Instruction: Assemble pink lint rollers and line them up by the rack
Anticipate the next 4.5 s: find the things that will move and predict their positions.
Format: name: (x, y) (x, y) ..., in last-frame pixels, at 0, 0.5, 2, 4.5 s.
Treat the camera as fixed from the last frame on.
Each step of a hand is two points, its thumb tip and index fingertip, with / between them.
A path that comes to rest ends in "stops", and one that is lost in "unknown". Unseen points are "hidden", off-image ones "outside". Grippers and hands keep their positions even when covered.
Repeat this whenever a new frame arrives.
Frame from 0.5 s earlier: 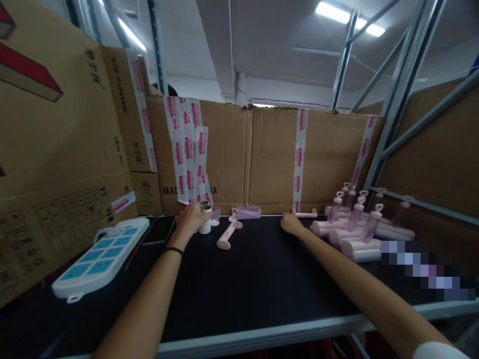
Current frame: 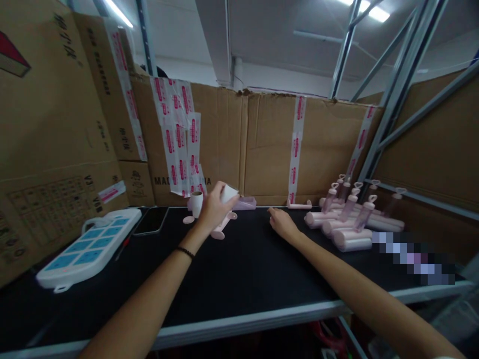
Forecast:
white adhesive roll: (228, 195) (258, 223) (247, 216) (214, 191)
round pink end cap: (275, 216) (273, 219) (255, 210) hidden
left hand: (235, 196)/(229, 192) (267, 229)/(263, 219) (255, 217)/(251, 211) (223, 188)/(217, 182)
right hand: (272, 218)/(268, 213) (272, 221)/(273, 217) (258, 210)/(253, 209) (292, 217)/(291, 214)

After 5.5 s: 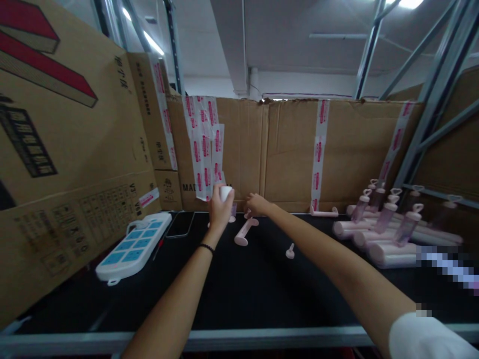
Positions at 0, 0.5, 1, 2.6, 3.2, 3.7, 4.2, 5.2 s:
pink roller frame: (245, 230) (245, 230) (245, 230) (245, 230) (245, 230) (244, 232) (260, 218) (265, 209)
white adhesive roll: (225, 194) (226, 194) (233, 203) (258, 204) (258, 204) (246, 203) (235, 203) (256, 212)
round pink end cap: hidden (248, 217) (249, 202) (274, 209) (271, 212) hidden hidden hidden
left hand: (231, 192)/(227, 187) (232, 192)/(229, 187) (227, 192)/(228, 193) (257, 199)/(248, 194) (255, 196)/(249, 196) unknown
right hand: (248, 218)/(247, 214) (247, 220)/(248, 216) (249, 207)/(250, 200) (273, 215)/(274, 208) (270, 210)/(267, 209) (236, 216)/(235, 211) (254, 207)/(253, 210) (265, 199)/(258, 204)

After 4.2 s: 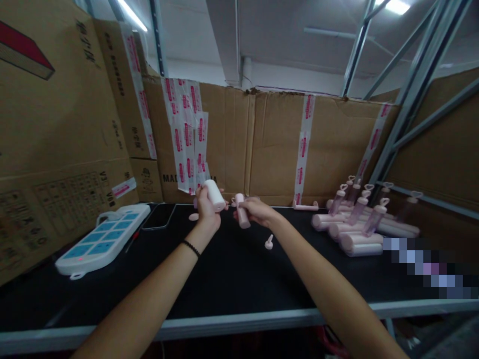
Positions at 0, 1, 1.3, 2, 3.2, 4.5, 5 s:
pink roller frame: (242, 211) (247, 203) (248, 204) (251, 210) (248, 214) (201, 185) (184, 183)
white adhesive roll: (215, 195) (236, 205) (240, 206) (242, 205) (244, 208) (194, 192) (178, 191)
left hand: (208, 184)/(211, 184) (234, 197)/(231, 195) (237, 198)/(236, 196) (250, 198)/(244, 191) (251, 203)/(246, 184) (191, 178)/(194, 182) (171, 177)/(179, 183)
right hand: (234, 200)/(234, 203) (245, 192)/(239, 198) (247, 192)/(241, 199) (251, 187)/(245, 191) (254, 188)/(249, 199) (234, 200)/(231, 199) unknown

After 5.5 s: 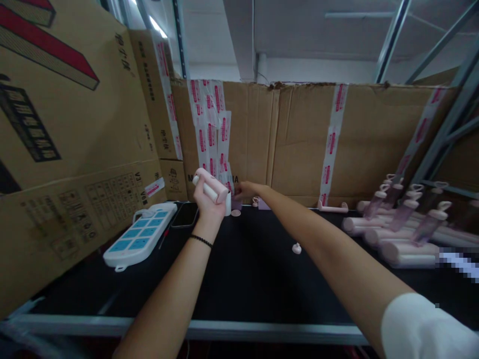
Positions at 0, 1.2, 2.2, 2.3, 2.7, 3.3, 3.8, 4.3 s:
pink roller frame: (213, 182) (265, 206) (271, 209) (272, 208) (284, 214) (261, 215) (265, 238) (261, 245)
white adhesive roll: (207, 189) (256, 206) (263, 205) (263, 205) (277, 223) (256, 223) (258, 241) (258, 251)
pink heart-loop handle cap: (296, 248) (296, 248) (296, 248) (296, 248) (296, 248) (298, 244) (297, 199) (295, 201)
translucent purple handle: hidden (288, 205) (295, 208) (295, 208) (306, 198) (264, 199) (286, 202) (291, 208)
left hand: (202, 176)/(209, 181) (266, 196)/(264, 200) (277, 198)/(272, 193) (278, 198)/(272, 193) (278, 202)/(274, 201) (264, 186)/(260, 191) (283, 197)/(279, 204) (293, 212)/(288, 211)

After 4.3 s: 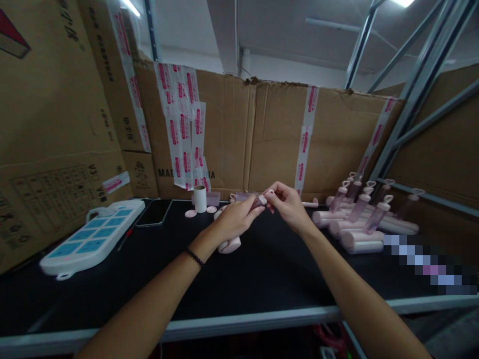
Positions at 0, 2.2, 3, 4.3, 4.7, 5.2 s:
pink roller frame: (231, 242) (216, 192) (246, 216) (256, 225) stops
white adhesive roll: (227, 248) (216, 202) (244, 227) (253, 234) stops
pink heart-loop handle cap: (266, 197) (180, 156) (239, 172) (258, 189) stops
translucent purple handle: (255, 203) (190, 173) (240, 193) (254, 204) stops
translucent purple roller cover: hidden (239, 202) (248, 239) (252, 241) stops
left hand: (263, 208)/(259, 208) (197, 167)/(195, 171) (253, 191)/(245, 187) (267, 209)/(262, 197) (265, 210)/(260, 210) (268, 209)/(263, 212)
right hand: (266, 192)/(267, 198) (226, 185)/(224, 187) (266, 238)/(269, 229) (270, 226)/(262, 220) (270, 216)/(267, 202) (252, 182)/(258, 190)

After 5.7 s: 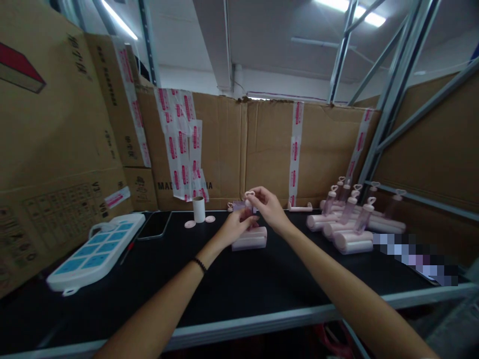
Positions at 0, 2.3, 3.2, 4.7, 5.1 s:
white adhesive roll: (199, 209) (199, 209) (199, 209) (196, 206) (196, 198)
translucent purple roller cover: (238, 206) (238, 206) (241, 212) (248, 212) (248, 212)
translucent purple handle: hidden hidden (227, 216) (237, 240) (237, 240)
left hand: (261, 219)/(258, 219) (209, 210)/(212, 208) (225, 221)/(229, 219) (205, 205)/(188, 201) (204, 199)/(196, 199)
right hand: (248, 199)/(248, 197) (318, 189)/(319, 188) (242, 210)/(240, 209) (223, 228)/(222, 222) (210, 229)/(217, 225)

